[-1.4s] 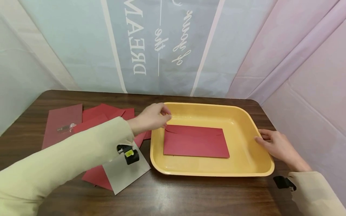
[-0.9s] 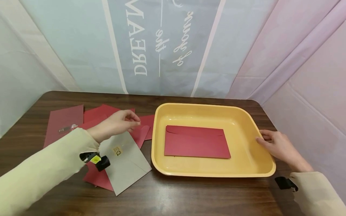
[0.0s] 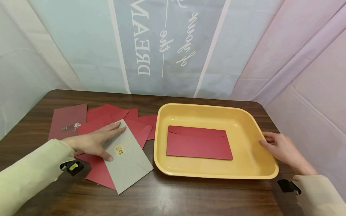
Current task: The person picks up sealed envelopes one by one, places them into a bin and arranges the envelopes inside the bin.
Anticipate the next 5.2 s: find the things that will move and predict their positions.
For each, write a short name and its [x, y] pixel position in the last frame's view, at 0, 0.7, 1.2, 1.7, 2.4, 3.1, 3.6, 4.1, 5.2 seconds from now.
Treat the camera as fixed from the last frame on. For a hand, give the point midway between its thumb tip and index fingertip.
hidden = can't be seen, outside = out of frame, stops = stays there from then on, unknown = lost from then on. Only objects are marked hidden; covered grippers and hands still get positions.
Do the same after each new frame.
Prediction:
gray envelope with gold sticker: [124, 156] [124, 150] [122, 145] [121, 142] [121, 142] [121, 141] [119, 138] [119, 133] [128, 125]
left hand: [121, 145] [115, 144] [113, 144] [114, 143] [102, 133] [100, 137] [91, 122] [87, 117] unknown

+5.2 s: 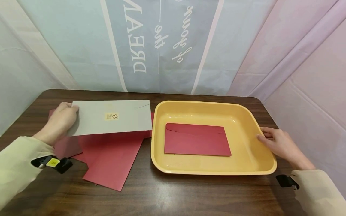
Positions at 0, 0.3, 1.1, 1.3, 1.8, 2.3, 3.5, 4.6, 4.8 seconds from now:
gray envelope with gold sticker: [122, 124] [125, 121] [151, 131] [157, 132] [170, 134] [183, 133] [200, 135] [197, 139] [197, 139]

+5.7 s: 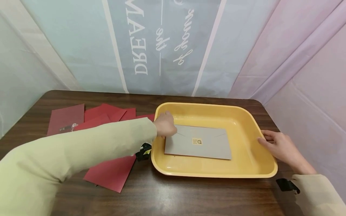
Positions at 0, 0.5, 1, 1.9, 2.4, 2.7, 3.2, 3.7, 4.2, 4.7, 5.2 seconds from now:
red envelope: [114, 168] [114, 168] [114, 168] [116, 155] [120, 155] [122, 152] [119, 148] [117, 147] [115, 145] [115, 140] [116, 140]
left hand: [173, 124] [171, 111] [147, 120] [135, 146] [134, 143] [131, 139] [120, 138] [120, 137] [120, 143] [120, 139] [105, 136]

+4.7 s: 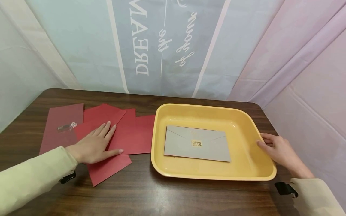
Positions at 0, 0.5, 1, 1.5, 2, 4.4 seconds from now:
red envelope: [117, 140] [117, 140] [118, 140] [118, 140] [117, 137] [114, 113]
left hand: [120, 138] [105, 135] [102, 138] [101, 139] [98, 132] [82, 105]

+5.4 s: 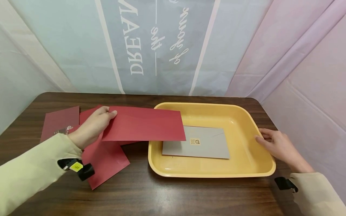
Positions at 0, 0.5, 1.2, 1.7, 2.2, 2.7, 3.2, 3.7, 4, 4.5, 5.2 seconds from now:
red envelope: [144, 125] [165, 128] [184, 132] [193, 135] [197, 138] [197, 139] stops
left hand: [116, 112] [137, 115] [159, 117] [171, 118] [175, 122] [172, 121] [171, 122] [171, 125] [173, 126] [164, 112] [129, 125]

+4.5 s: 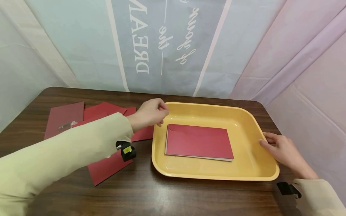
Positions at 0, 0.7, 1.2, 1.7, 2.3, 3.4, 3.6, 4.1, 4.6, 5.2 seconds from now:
red envelope: [106, 166] [106, 166] [106, 166] [106, 166] [102, 146] [109, 139] stops
left hand: [170, 112] [134, 124] [122, 128] [108, 127] [103, 133] [103, 135] [103, 136] [90, 127] [91, 133] [92, 133]

